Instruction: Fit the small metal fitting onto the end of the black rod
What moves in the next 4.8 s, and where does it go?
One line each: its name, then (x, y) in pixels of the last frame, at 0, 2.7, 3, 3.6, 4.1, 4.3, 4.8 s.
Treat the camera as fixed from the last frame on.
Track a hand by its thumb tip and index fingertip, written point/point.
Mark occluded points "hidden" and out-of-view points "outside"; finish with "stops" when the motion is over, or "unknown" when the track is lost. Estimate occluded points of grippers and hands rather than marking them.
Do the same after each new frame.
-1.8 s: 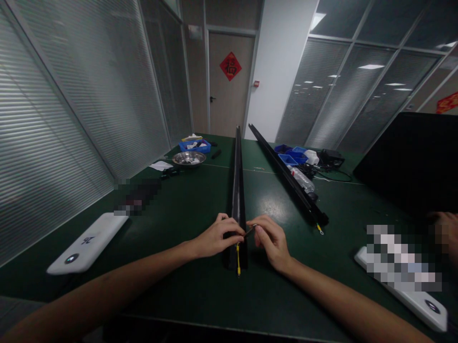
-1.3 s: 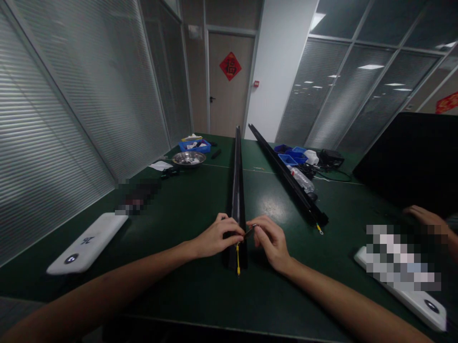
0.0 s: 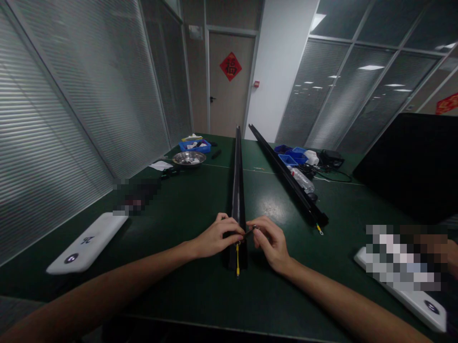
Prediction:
left hand: (243, 239)/(245, 240) (258, 308)/(267, 310) (235, 223)/(238, 222) (241, 240)/(241, 239) stops

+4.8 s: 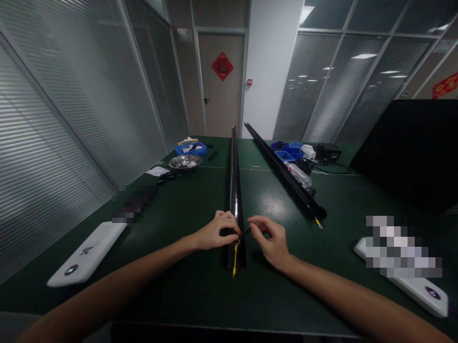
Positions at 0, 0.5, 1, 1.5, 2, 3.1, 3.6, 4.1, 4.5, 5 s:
right hand: (252, 226)/(248, 223) (252, 225)/(245, 222) (255, 214)/(248, 215) (254, 214)/(249, 211) (255, 211)/(248, 209) (254, 213)/(247, 210) (254, 214)/(248, 211) (249, 221)/(246, 217) (251, 225)/(246, 220) (251, 227)/(244, 222)

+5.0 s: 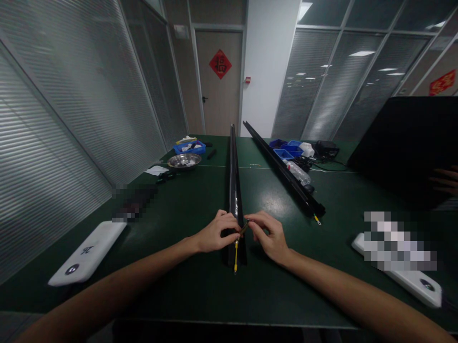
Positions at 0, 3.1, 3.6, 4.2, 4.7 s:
right hand: (250, 225)/(244, 219) (273, 244)/(265, 240) (251, 218)/(243, 218) stops

